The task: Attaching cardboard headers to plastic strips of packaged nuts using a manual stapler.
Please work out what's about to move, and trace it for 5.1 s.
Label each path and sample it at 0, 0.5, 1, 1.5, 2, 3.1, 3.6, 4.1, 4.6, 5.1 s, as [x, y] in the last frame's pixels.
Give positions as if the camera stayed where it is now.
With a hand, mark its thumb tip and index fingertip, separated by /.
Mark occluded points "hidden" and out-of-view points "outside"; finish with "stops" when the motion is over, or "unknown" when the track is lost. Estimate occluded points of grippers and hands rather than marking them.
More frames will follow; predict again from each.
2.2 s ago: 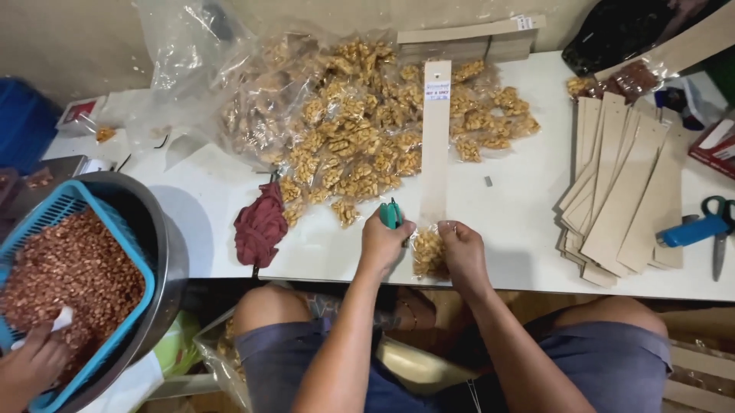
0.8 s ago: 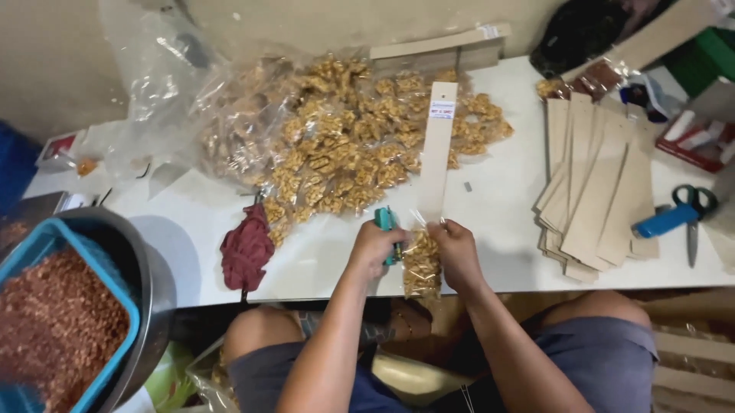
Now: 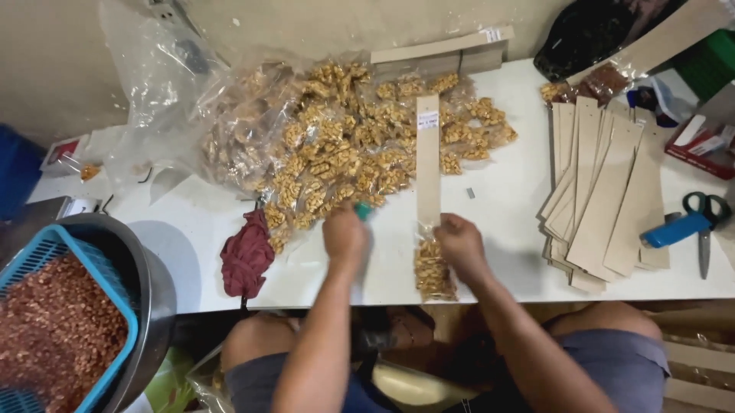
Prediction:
green stapler: [362, 212] [437, 194] [392, 211] [402, 198] [365, 205] [392, 212] [393, 201] [365, 214] [393, 206] [396, 233]
labelled cardboard header strip: [430, 195] [429, 212] [433, 208] [435, 199] [434, 206] [428, 216] [420, 216] [433, 219] stops
left hand: [361, 221]/[354, 211] [437, 210]/[439, 187] [417, 226]/[403, 211] [411, 179]/[417, 189] [369, 217]/[361, 205] [411, 222]/[402, 215] [401, 177]/[407, 188] [362, 223]/[360, 219] [412, 215]/[406, 210] [421, 245]/[412, 240]
right hand: [433, 233]/[435, 222] [433, 237]/[432, 225] [437, 230]/[435, 235] [437, 229]/[437, 229] [435, 226]/[434, 221] [435, 222]/[430, 228] [425, 230]/[426, 232] [440, 226]/[437, 216] [422, 216]/[429, 219] [439, 220]/[438, 219]

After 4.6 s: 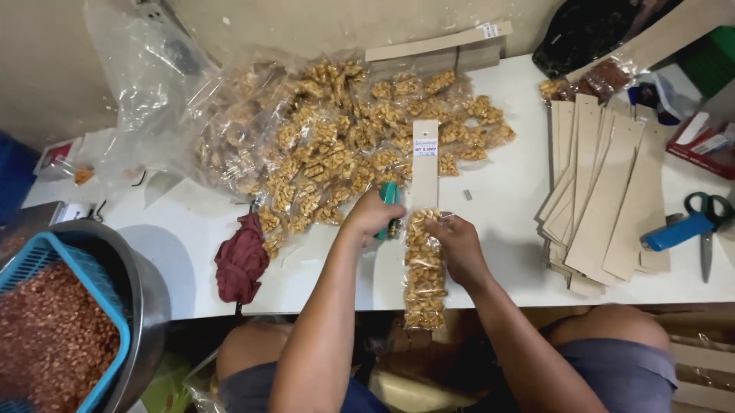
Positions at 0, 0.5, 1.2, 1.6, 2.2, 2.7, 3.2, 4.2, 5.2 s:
green stapler: [388, 206] [392, 234] [392, 200] [357, 211] [397, 182] [401, 176] [349, 206] [401, 193] [410, 180]
labelled cardboard header strip: [425, 220] [430, 222] [419, 230] [429, 223] [430, 219] [423, 227] [423, 234] [431, 238] [423, 243]
left hand: [407, 216]/[401, 210] [417, 246]/[407, 241] [400, 170]/[399, 180] [352, 213]/[348, 207] [416, 199]/[408, 189] [410, 151]/[419, 165] [373, 211]/[367, 203] [419, 196]/[414, 194] [414, 150]/[423, 168]
right hand: [417, 217]/[424, 220] [435, 221]/[434, 219] [418, 227]/[421, 222] [431, 216]/[431, 208] [436, 202]/[435, 209] [432, 212]/[431, 211] [433, 206]/[429, 202] [433, 201]/[435, 203] [433, 214]/[431, 210]

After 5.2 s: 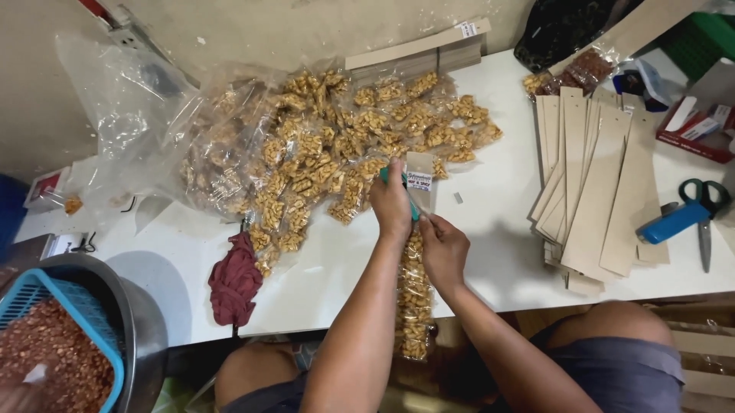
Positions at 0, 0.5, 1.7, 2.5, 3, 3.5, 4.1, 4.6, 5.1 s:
green stapler: [397, 188] [347, 218] [404, 174] [334, 263] [338, 305] [329, 302] [379, 319] [374, 304] [364, 291]
labelled cardboard header strip: [416, 251] [424, 261] [419, 261] [448, 270] outside outside hidden hidden hidden
left hand: [398, 158]/[409, 174] [350, 224]/[350, 224] [411, 149]/[417, 168] [332, 231]/[344, 242] [340, 279]/[352, 290] [331, 275]/[342, 290] [391, 301]/[391, 297] [388, 294]/[388, 296] [371, 274]/[378, 273]
right hand: [423, 220]/[422, 216] [434, 211]/[432, 210] [433, 213]/[429, 211] [431, 234]/[436, 232] outside outside [500, 204]/[503, 192] [420, 120]/[438, 107] [356, 178]/[375, 156]

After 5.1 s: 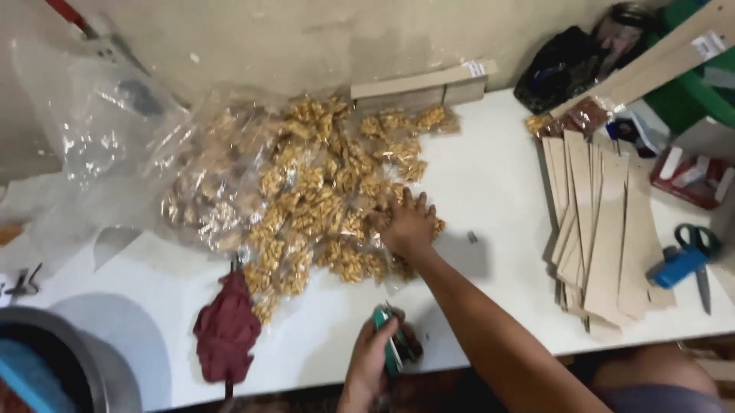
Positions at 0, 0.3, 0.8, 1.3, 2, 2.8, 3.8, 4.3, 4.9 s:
green stapler: [389, 337] [392, 345] [373, 329] [413, 284] [395, 305] [388, 295] [390, 292] [391, 288] [442, 290]
labelled cardboard header strip: [606, 235] [606, 235] [609, 238] [588, 177] [445, 197] [445, 202] [436, 212] [435, 215] [479, 203]
small clear packet of nuts: hidden hidden [415, 292] [448, 303] [439, 326] [448, 328] [434, 329] [439, 330] hidden
left hand: [397, 318]/[402, 316] [400, 324]/[405, 322] [394, 323]/[386, 322] [440, 300]/[427, 276] [426, 309]/[411, 297] [410, 304]/[391, 290] [415, 293]/[402, 291] [416, 285]/[404, 283] [442, 297]/[433, 275]
right hand: [374, 213]/[390, 189] [536, 246]/[559, 240] [608, 294]/[632, 301] [578, 287]/[589, 284] [438, 303]/[440, 285] [450, 306]/[449, 293] [431, 308]/[432, 296] [428, 304]/[432, 298] [481, 292]/[482, 279]

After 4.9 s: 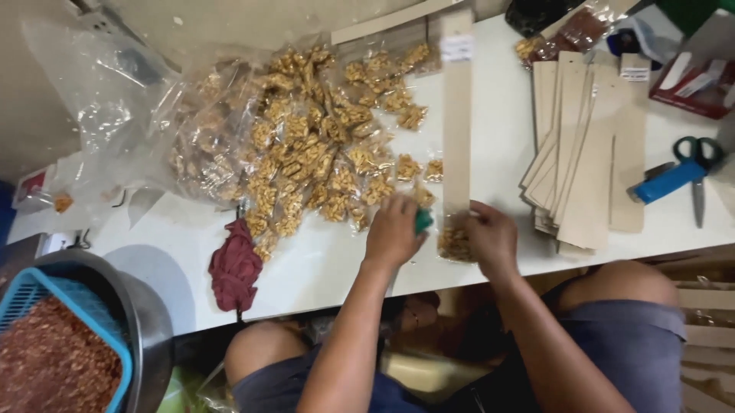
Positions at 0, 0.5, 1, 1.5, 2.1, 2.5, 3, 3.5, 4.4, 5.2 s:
green stapler: [421, 220] [406, 193] [393, 194] [376, 210] [400, 190] [389, 195] [367, 212] [401, 208] [395, 182] [398, 207]
labelled cardboard header strip: [457, 132] [440, 149] [405, 156] [430, 171] [421, 175] [416, 178] [431, 186] [429, 188] [418, 186] [435, 189]
left hand: [422, 227]/[413, 207] [428, 207]/[418, 200] [402, 163]/[415, 180] [367, 217]/[367, 199] [417, 215]/[406, 188] [390, 165]/[402, 180] [366, 217]/[358, 212] [426, 219]/[407, 203] [402, 157]/[414, 169] [421, 226]/[413, 215]
right hand: [455, 217]/[459, 207] [455, 216]/[450, 216] [430, 223]/[431, 221] [435, 211]/[439, 206] [426, 222]/[426, 221] [422, 222]/[425, 223] [430, 212]/[431, 206] [432, 208]/[436, 219] [428, 213]/[431, 210] [441, 200]/[440, 197]

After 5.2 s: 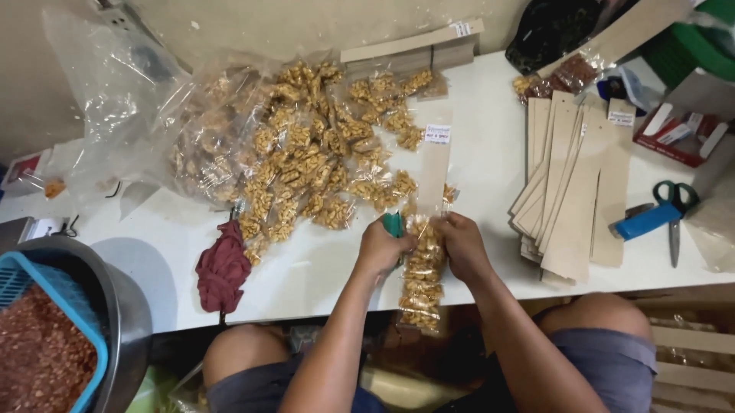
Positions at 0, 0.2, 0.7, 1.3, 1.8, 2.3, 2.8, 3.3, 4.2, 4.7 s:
green stapler: [393, 226] [388, 217] [402, 189] [412, 214] [420, 183] [420, 173] [436, 202] [440, 172] [436, 223] [438, 162]
labelled cardboard header strip: [430, 212] [431, 213] [425, 218] [442, 219] [439, 223] [462, 232] [465, 226] [452, 232] [459, 232] [449, 232]
small clear packet of nuts: [449, 194] [449, 194] [449, 194] hidden hidden [440, 191] [464, 222] hidden hidden hidden
left hand: [413, 246]/[406, 235] [413, 231]/[402, 225] [413, 173]/[408, 180] [429, 227]/[423, 218] [431, 159]/[439, 175] [428, 190]/[415, 178] [457, 224]/[445, 210] [455, 149]/[463, 171] [445, 230]/[446, 212] [453, 137]/[454, 153]
right hand: [434, 223]/[434, 220] [436, 220]/[433, 227] [433, 225]/[431, 224] [446, 208]/[440, 216] [449, 215]/[443, 215] [469, 210]/[468, 208] [472, 201]/[467, 212] [463, 211]/[458, 211] [468, 195]/[464, 200] [459, 197]/[459, 191]

